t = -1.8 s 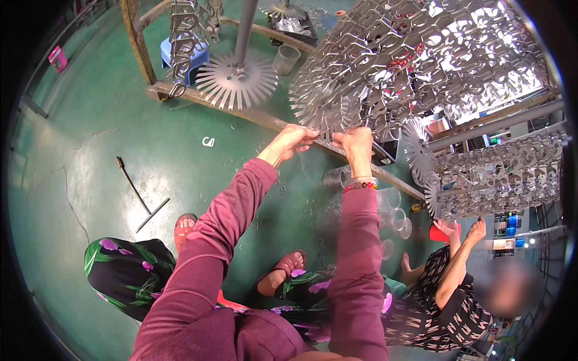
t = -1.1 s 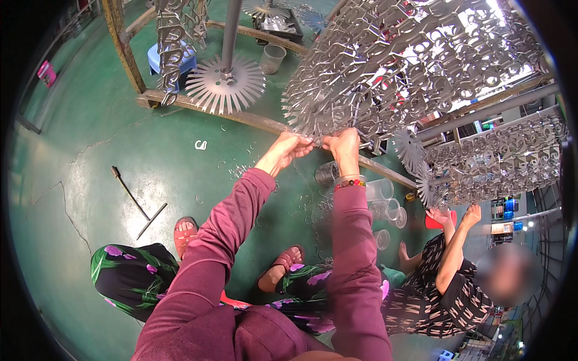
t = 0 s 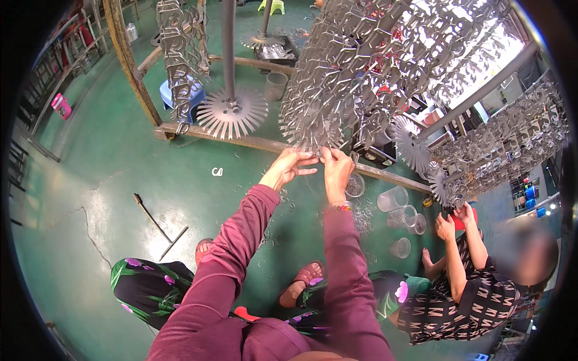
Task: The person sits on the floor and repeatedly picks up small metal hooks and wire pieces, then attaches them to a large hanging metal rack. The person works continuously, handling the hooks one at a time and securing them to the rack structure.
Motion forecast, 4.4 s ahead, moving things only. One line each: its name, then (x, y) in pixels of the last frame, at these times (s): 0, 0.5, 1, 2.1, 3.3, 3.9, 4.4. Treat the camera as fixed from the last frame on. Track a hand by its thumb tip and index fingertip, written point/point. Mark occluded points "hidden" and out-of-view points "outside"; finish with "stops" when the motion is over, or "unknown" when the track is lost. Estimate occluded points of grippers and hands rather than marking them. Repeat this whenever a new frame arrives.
large hanging metal rack loaded with hooks: (352, 63) (342, 61) (352, 53) (379, 44) (356, 66) (348, 61) (336, 75)
flat silver metal hook: hidden hidden hidden hidden hidden (357, 164) (342, 181)
left hand: (309, 153)/(310, 147) (307, 152)/(298, 136) (307, 155)/(301, 139) (316, 160)/(307, 143) (311, 156)/(305, 138) (306, 156)/(300, 138) (306, 154)/(300, 137)
right hand: (325, 149)/(326, 150) (339, 145)/(343, 149) (336, 144)/(335, 152) (371, 99)/(374, 108) (343, 138)/(338, 151) (352, 163)/(361, 165) (345, 183)/(350, 184)

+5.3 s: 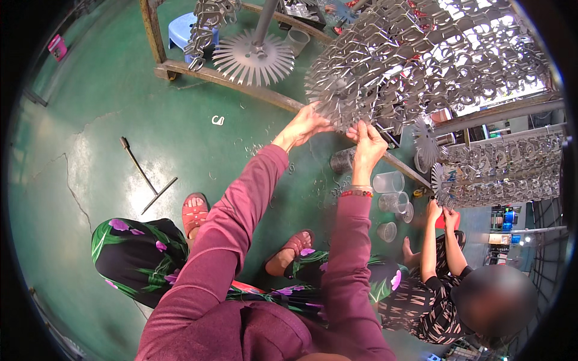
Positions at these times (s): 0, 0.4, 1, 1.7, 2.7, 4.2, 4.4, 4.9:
large hanging metal rack loaded with hooks: (397, 59) (406, 61) (411, 66) (398, 48) (394, 67) (438, 71) stops
flat silver metal hook: (354, 129) (354, 132) (348, 131) (338, 118) (355, 139) (335, 137) (338, 140) (346, 132)
left hand: (327, 120)/(321, 101) (325, 117)/(329, 100) (329, 118)/(338, 102) (308, 105)/(318, 90) (326, 112)/(334, 97) (325, 134)/(325, 123) (344, 131)/(346, 120) (350, 123)/(348, 120)
right hand: (361, 121)/(357, 124) (361, 125)/(362, 129) (356, 126)/(354, 131) (345, 113)/(345, 116) (356, 133)/(355, 139) (332, 143)/(337, 147) (331, 140)/(337, 145) (344, 140)/(346, 141)

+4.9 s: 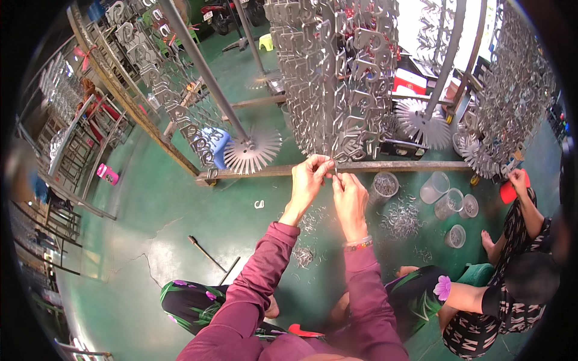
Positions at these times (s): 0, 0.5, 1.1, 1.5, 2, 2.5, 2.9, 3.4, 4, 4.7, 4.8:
flat silver metal hook: (334, 171) (338, 169) (356, 163) (361, 174) (367, 222) (350, 226) (347, 229) (333, 224) (328, 200) (342, 176) (341, 179)
small bent wire link: hidden hidden hidden hidden hidden hidden (290, 240) (327, 215) (327, 183) (347, 162) (346, 165)
left hand: (331, 163)/(330, 161) (333, 164)/(332, 164) (338, 161)/(336, 163) (323, 154)/(325, 155) (281, 240)/(277, 241) (285, 247)/(281, 245) (292, 241)/(290, 240) (324, 222)/(324, 219) (324, 191)/(324, 188) (342, 167)/(341, 165) (341, 171)/(338, 167)
right hand: (336, 179)/(339, 178) (339, 176)/(343, 174) (361, 164)/(362, 160) (364, 180)/(368, 173) (375, 224)/(376, 217) (356, 227)/(357, 220) (354, 231)/(353, 224) (336, 225)/(336, 218) (354, 161)/(365, 162) (355, 153)/(363, 147) (354, 154)/(363, 147)

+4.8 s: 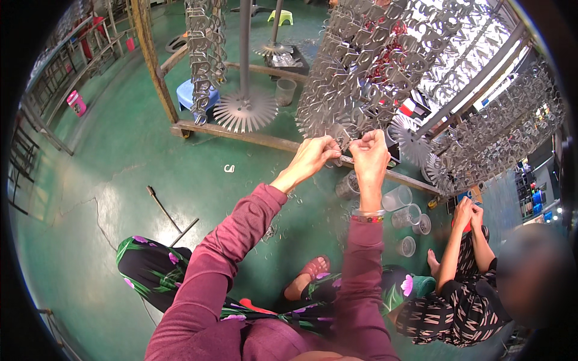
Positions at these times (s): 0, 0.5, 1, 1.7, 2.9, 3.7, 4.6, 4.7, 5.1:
flat silver metal hook: (334, 162) (333, 160) (324, 156) (301, 178) (303, 186) (323, 179) (341, 159) (340, 165) (339, 151)
flat silver metal hook: (343, 137) (350, 138) (333, 150) (312, 164) (308, 173) (323, 165) (349, 146) (347, 148) (347, 135)
left hand: (337, 155)/(334, 151) (343, 136)/(340, 129) (333, 128)/(331, 125) (305, 161)/(303, 156) (278, 166)/(279, 166) (329, 161)/(327, 159) (355, 132)/(350, 129) (353, 134)/(348, 130) (352, 122)/(344, 111)
right hand: (355, 143)/(364, 140) (357, 134)/(367, 137) (362, 135)/(370, 141) (310, 167)/(318, 165) (315, 180)/(317, 173) (364, 147)/(369, 144) (363, 129)/(368, 125) stops

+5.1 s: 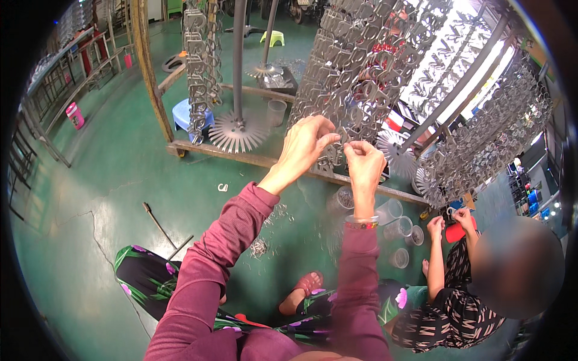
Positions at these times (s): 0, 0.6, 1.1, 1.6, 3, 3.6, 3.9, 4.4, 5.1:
flat silver metal hook: (325, 167) (325, 170) (308, 186) (292, 200) (311, 205) (321, 206) (317, 204) hidden hidden
flat silver metal hook: (332, 152) (335, 154) (316, 174) (298, 191) (317, 197) (327, 200) (326, 199) (314, 197) (309, 199)
flat silver metal hook: (343, 138) (352, 118) (328, 148) (310, 178) (333, 189) (344, 192) (343, 193) (320, 191) (313, 193)
small bent wire link: hidden hidden hidden hidden hidden hidden (270, 217) (279, 179) (310, 186)
left hand: (336, 139)/(329, 128) (345, 135)/(341, 130) (327, 142)/(326, 140) (254, 204)/(253, 203) (266, 223)/(266, 221) (265, 224)/(264, 222) (264, 226)/(266, 223) (276, 183)/(278, 184) (307, 194)/(309, 188)
right hand: (347, 145)/(351, 144) (362, 123)/(366, 126) (333, 156)/(341, 152) (314, 187)/(318, 184) (335, 199)/(340, 195) (344, 201)/(349, 197) (343, 204)/(346, 200) (323, 201)/(327, 200) (312, 199)/(315, 197)

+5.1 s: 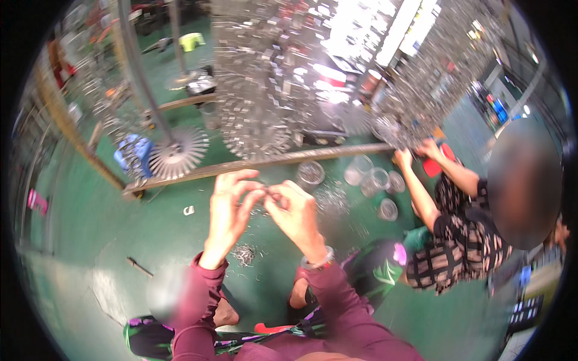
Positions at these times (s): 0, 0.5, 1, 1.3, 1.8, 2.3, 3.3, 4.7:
flat silver metal hook: hidden (261, 220) (262, 174) (267, 166) (272, 156) (277, 149) hidden (284, 208)
flat silver metal hook: (267, 198) (260, 204) (266, 155) hidden hidden hidden hidden hidden
flat silver metal hook: (268, 191) (262, 183) (276, 130) (286, 117) (288, 123) hidden hidden hidden
small bent wire link: (262, 186) (267, 168) (279, 112) (287, 100) (287, 104) hidden hidden hidden
left hand: (262, 194)/(262, 188) (265, 177)/(267, 172) (274, 119)/(275, 118) (283, 106)/(280, 105) (284, 107)/(279, 106) (282, 104)/(278, 100) (150, 200)/(149, 198) (221, 217)/(220, 218)
right hand: (270, 197)/(273, 193) (304, 132)/(310, 135) (291, 88)/(302, 87) (293, 96)/(298, 89) (294, 103)/(299, 96) (277, 153)/(280, 145) (285, 135)/(286, 135) (286, 214)/(285, 212)

